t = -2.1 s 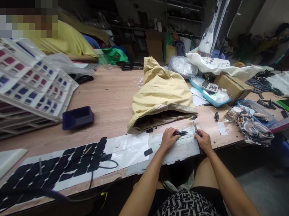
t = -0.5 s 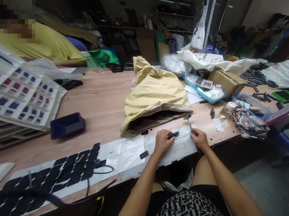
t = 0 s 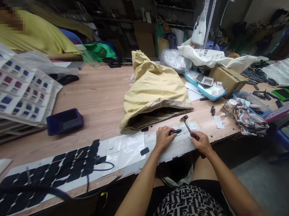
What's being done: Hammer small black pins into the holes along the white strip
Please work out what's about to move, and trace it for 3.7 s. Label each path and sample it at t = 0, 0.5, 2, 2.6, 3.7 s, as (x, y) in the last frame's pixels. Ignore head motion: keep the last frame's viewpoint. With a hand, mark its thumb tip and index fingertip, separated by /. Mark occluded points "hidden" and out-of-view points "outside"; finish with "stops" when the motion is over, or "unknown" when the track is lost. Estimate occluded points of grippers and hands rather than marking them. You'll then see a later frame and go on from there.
small hammer: (190, 131) (187, 140) (193, 124) (194, 124) (184, 140)
left hand: (175, 134)/(175, 131) (176, 133)/(175, 131) (140, 123)/(134, 122) (175, 133)/(174, 130) (175, 133)/(175, 131)
right hand: (191, 138)/(190, 132) (188, 145)/(185, 139) (193, 126)/(191, 124) (193, 126)/(191, 124) (187, 146)/(184, 140)

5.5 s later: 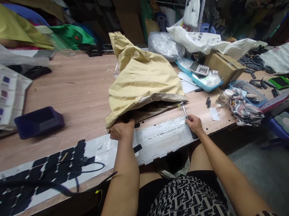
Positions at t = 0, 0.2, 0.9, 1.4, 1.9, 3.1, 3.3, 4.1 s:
small hammer: (187, 117) (187, 117) (189, 117) (183, 133) (181, 131) (187, 118) stops
right hand: (186, 120)/(185, 117) (187, 120)/(185, 117) (188, 122)/(188, 116) (185, 137)/(182, 132) (182, 135)/(180, 130) (186, 123)/(185, 119) stops

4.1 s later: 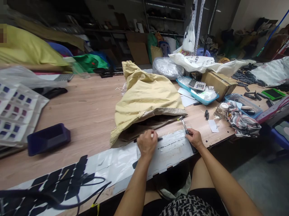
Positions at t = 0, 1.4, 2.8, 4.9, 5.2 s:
small hammer: (187, 132) (190, 140) (188, 139) (192, 141) (184, 144)
black plastic clip: (158, 139) (170, 145) (173, 143) hidden hidden
left hand: (155, 131)/(155, 132) (170, 147)/(169, 140) (173, 146)/(173, 143) (170, 141)/(170, 138) (170, 141)/(170, 138)
right hand: (187, 135)/(184, 131) (193, 148)/(190, 137) (191, 147)/(189, 139) (193, 150)/(191, 144) (190, 152)/(186, 142)

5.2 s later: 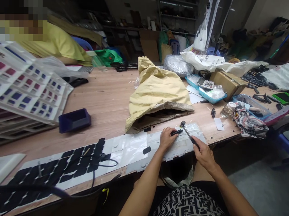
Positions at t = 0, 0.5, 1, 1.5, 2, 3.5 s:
small hammer: (190, 137) (186, 140) (196, 125) (197, 125) (198, 124) (188, 138)
left hand: (177, 134)/(177, 132) (177, 134)/(177, 131) (176, 134)/(177, 131) (182, 166)/(186, 163) (146, 121)/(142, 119) (177, 133)/(177, 131)
right hand: (195, 145)/(192, 136) (193, 146)/(187, 138) (199, 131)/(197, 125) (200, 129)/(199, 124) (200, 129)/(199, 123) (192, 145)/(189, 137)

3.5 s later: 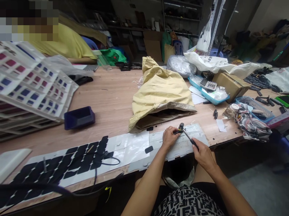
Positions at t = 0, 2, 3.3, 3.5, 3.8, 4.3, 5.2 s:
small hammer: (190, 139) (199, 131) (191, 139) (190, 139) (189, 142) (200, 128) (200, 130)
left hand: (179, 133)/(179, 131) (155, 112)/(150, 111) (179, 134)/(179, 132) (179, 135)/(178, 132) (179, 135)/(178, 132) (179, 136)/(178, 134) (162, 113)/(161, 115)
right hand: (194, 146)/(191, 138) (201, 135)/(200, 134) (196, 145)/(193, 141) (194, 146)/(192, 142) (193, 147)/(190, 143) (202, 134)/(202, 131) (201, 134)/(201, 131)

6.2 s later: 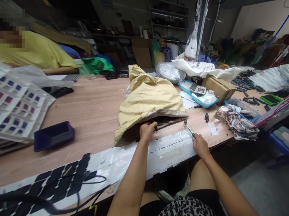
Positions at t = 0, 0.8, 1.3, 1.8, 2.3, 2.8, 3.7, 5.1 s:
small hammer: (193, 134) (186, 144) (184, 147) (187, 141) (193, 138) (192, 138) (192, 138) (184, 148)
black plastic clip: hidden (171, 141) (171, 140) (171, 140) (176, 170) hidden hidden hidden
right hand: (194, 138)/(194, 136) (191, 150)/(188, 144) (189, 154)/(184, 146) (192, 149)/(188, 141) (196, 145)/(193, 138) (196, 145)/(193, 138) (196, 146)/(193, 138) (189, 156)/(185, 148)

